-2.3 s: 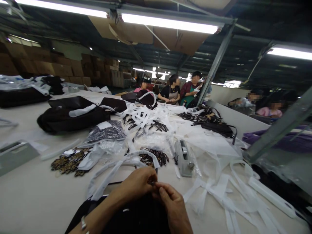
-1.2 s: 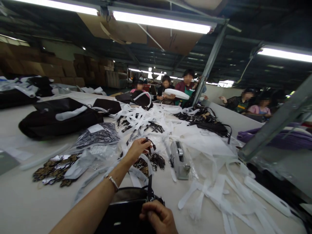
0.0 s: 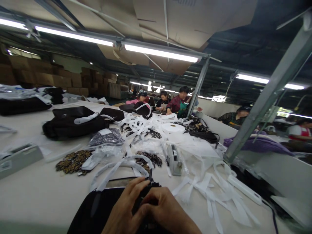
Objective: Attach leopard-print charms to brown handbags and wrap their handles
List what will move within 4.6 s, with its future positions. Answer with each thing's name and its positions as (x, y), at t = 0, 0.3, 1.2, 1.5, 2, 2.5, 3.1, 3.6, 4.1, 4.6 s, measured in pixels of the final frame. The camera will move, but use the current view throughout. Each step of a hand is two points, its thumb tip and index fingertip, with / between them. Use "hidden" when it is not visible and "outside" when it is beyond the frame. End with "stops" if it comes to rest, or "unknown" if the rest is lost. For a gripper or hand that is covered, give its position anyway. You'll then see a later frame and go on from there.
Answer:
dark brown handbag: (110, 208) (112, 204) (122, 227) (122, 226) outside (121, 229) (121, 230) outside outside outside
leopard-print charm with ring: hidden hidden (144, 201) (144, 200) (142, 205) (139, 205) (137, 199) (138, 201) (141, 203) (137, 198)
dark dangling strap charm: hidden hidden (139, 206) (140, 205) (140, 218) (135, 214) (133, 201) (133, 204) (137, 208) (135, 207)
left hand: (146, 203)/(148, 184) (144, 205)/(147, 204) (137, 194)/(141, 194) (136, 193)/(140, 193) (132, 178)/(134, 174) (134, 187)/(131, 196) (132, 176)/(130, 185) (132, 179)/(130, 188) (127, 187)/(131, 190) (132, 187)/(131, 191)
right hand: (146, 209)/(141, 212) (145, 206)/(145, 208) (145, 187)/(144, 192) (146, 184)/(146, 188) (142, 186)/(142, 191) (143, 177)/(142, 181) (137, 187)/(133, 184) (139, 184)/(132, 190) (136, 190)/(137, 193) (134, 199)/(132, 194)

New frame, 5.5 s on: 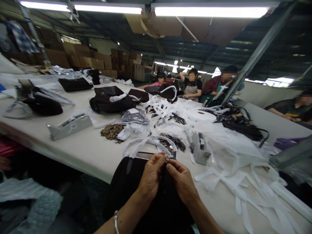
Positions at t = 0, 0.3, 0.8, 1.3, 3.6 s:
dark brown handbag: (149, 196) (147, 197) (151, 198) (152, 194) (157, 162)
leopard-print charm with ring: (167, 170) (168, 175) (169, 179) (181, 188) hidden
dark dangling strap charm: (162, 179) (164, 180) (165, 185) (171, 191) hidden
left hand: (166, 158)/(164, 161) (166, 160)/(167, 163) (164, 161)/(163, 167) (166, 165)/(166, 169) (177, 168)/(170, 173)
right hand: (168, 165)/(165, 160) (170, 163)/(167, 162) (168, 166)/(166, 169) (181, 169)/(180, 175) (175, 168)/(178, 174)

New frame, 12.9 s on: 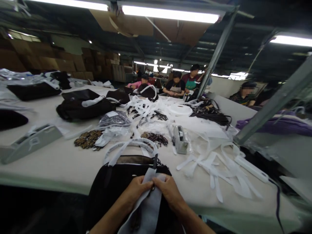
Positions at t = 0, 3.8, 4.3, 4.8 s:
dark brown handbag: (128, 196) hidden hidden (134, 179)
white wrapping sheet: (146, 205) hidden hidden (144, 180)

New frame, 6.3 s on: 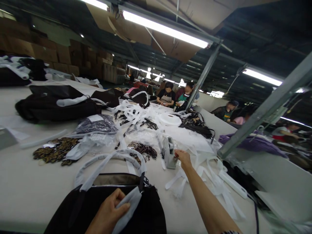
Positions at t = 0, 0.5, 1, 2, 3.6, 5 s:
dark brown handbag: (107, 208) (109, 217) outside outside (98, 210) (100, 224)
white wrapping sheet: (128, 207) (122, 213) (119, 218) (114, 224) (126, 207) (111, 219)
piece of clear tape: (174, 153) (168, 160) (160, 172) (134, 192) hidden hidden

